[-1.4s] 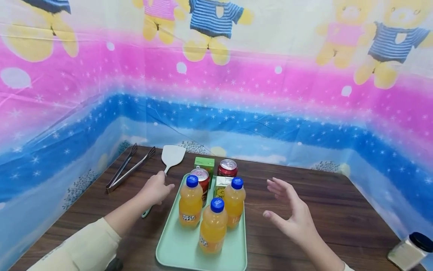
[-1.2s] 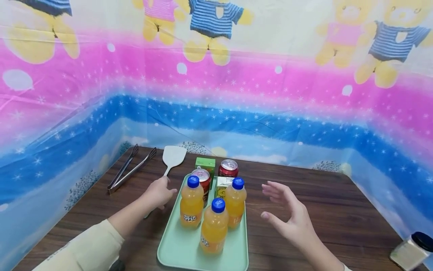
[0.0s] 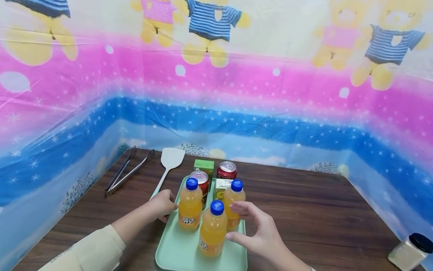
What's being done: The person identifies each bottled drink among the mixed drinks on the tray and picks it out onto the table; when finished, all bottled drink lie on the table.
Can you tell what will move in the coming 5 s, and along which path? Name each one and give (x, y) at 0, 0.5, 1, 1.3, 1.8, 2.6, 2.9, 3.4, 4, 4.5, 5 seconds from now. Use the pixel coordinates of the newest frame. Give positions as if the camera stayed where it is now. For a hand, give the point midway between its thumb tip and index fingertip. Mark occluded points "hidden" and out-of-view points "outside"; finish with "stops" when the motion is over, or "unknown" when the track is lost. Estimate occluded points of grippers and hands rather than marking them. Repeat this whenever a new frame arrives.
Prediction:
orange soda bottle with blue cap: (213, 230) (213, 230) (213, 230) (213, 229) (213, 229) (216, 227) (218, 227) (225, 233) (243, 233) (252, 229) (257, 220)
right hand: (225, 213) (219, 216) (211, 217) (209, 216) (209, 215) (211, 212) (213, 212) (221, 218) (238, 220) (247, 215) (252, 206)

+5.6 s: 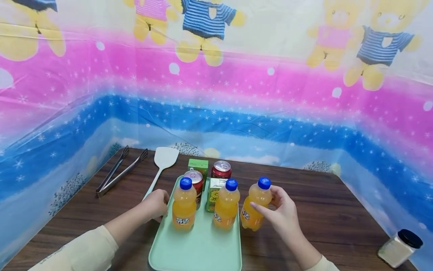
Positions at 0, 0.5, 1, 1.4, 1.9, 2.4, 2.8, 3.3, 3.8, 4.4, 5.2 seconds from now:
orange soda bottle with blue cap: (256, 205) (258, 194) (257, 186) (258, 181) stops
right hand: (252, 192) (255, 182) (253, 175) (254, 171) stops

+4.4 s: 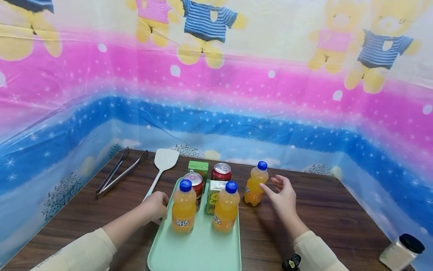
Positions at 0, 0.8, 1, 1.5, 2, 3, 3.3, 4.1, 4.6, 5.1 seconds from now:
right hand: (262, 178) (266, 177) (265, 177) (257, 179) (248, 182) (231, 190) (228, 190) (225, 193) stops

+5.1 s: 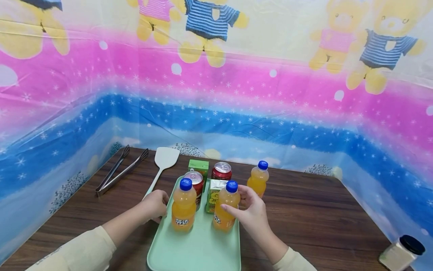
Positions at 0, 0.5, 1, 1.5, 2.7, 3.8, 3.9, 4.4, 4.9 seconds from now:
orange soda bottle with blue cap: (226, 206) (227, 206) (228, 206) (233, 203) (251, 206) (261, 208) stops
right hand: (225, 192) (225, 192) (227, 192) (231, 190) (249, 191) (259, 193) stops

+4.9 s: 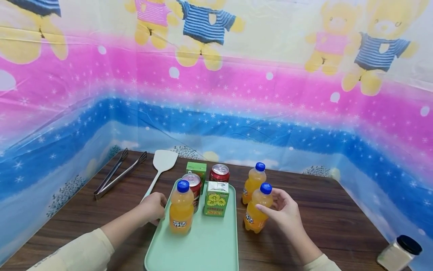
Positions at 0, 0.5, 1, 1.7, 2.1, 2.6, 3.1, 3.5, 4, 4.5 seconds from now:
right hand: (257, 194) (257, 195) (262, 194) (271, 191) (270, 189) (263, 194) (245, 202) (233, 210) (227, 211) (219, 207)

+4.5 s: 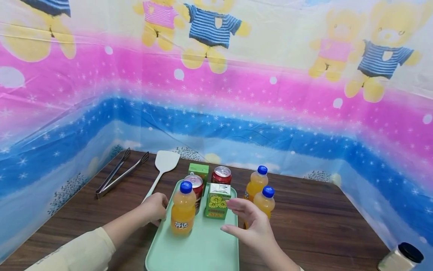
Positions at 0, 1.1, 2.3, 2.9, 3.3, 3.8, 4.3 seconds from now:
right hand: (222, 209) (203, 200) (190, 192) (187, 193) (185, 193) (181, 194) (181, 194)

